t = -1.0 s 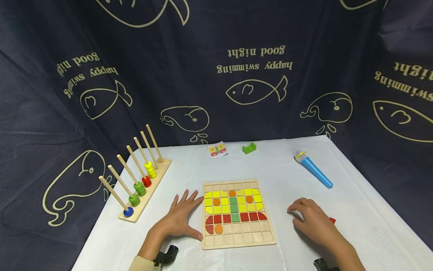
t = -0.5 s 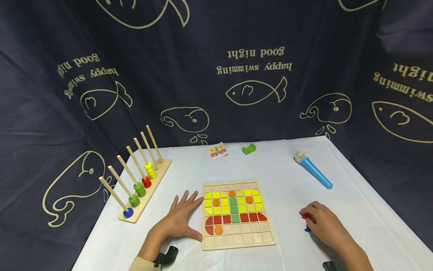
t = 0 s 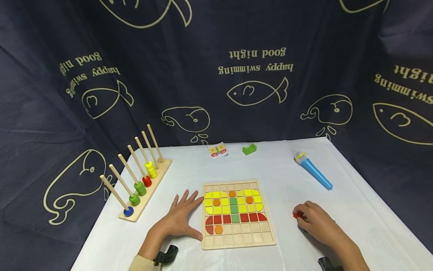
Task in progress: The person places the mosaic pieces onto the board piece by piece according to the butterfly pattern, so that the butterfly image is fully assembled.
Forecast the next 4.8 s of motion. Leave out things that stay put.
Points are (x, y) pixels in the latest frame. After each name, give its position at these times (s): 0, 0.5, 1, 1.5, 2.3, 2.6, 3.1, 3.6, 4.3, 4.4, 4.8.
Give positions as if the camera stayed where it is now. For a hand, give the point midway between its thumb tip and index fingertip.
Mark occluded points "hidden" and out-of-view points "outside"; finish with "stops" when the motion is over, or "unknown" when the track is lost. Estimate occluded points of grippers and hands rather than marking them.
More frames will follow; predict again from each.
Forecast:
red quarter-circle mosaic piece: (296, 215) (280, 215) (265, 216) (244, 221) (228, 230) stops
blue semicircle mosaic piece: (308, 229) (308, 229) (308, 229) (308, 229) (308, 229) (308, 229) (308, 229) (308, 229) (308, 228) (307, 228) (282, 225)
right hand: (298, 219) (280, 218) (264, 219) (243, 225) (227, 232) (227, 231) (254, 220) (306, 226) (308, 234) (306, 233) (282, 230)

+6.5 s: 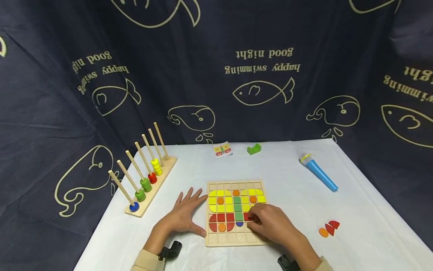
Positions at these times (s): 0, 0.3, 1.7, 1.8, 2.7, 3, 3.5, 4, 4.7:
red quarter-circle mosaic piece: (330, 230) (330, 230) (320, 224) (320, 224) (289, 217) (271, 219) (251, 225) stops
right hand: (249, 224) (266, 221) (322, 228) (320, 226) (289, 221) (271, 223) (252, 229) (250, 229) (289, 226)

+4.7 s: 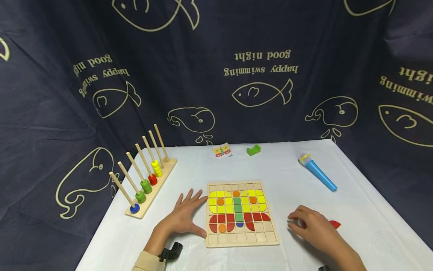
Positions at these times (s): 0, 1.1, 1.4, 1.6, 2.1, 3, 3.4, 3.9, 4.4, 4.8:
orange round mosaic piece: hidden (305, 227) (288, 224) (278, 223) (260, 226) stops
red quarter-circle mosaic piece: (336, 224) (336, 224) (336, 224) (336, 224) (336, 224) (336, 224) (336, 225) (330, 231) (314, 226) (304, 226)
right hand: (289, 226) (302, 231) (286, 227) (275, 226) (258, 228) (290, 221) (332, 230) (332, 234) (316, 231) (303, 231)

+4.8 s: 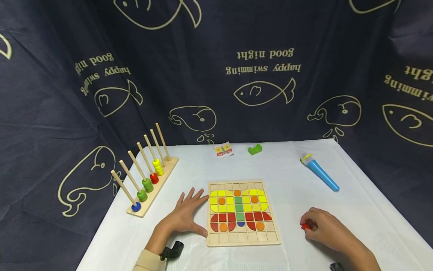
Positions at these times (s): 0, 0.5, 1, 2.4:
red quarter-circle mosaic piece: (306, 227) (275, 225) (268, 224) (268, 224)
right hand: (305, 231) (274, 229) (269, 227) (288, 198)

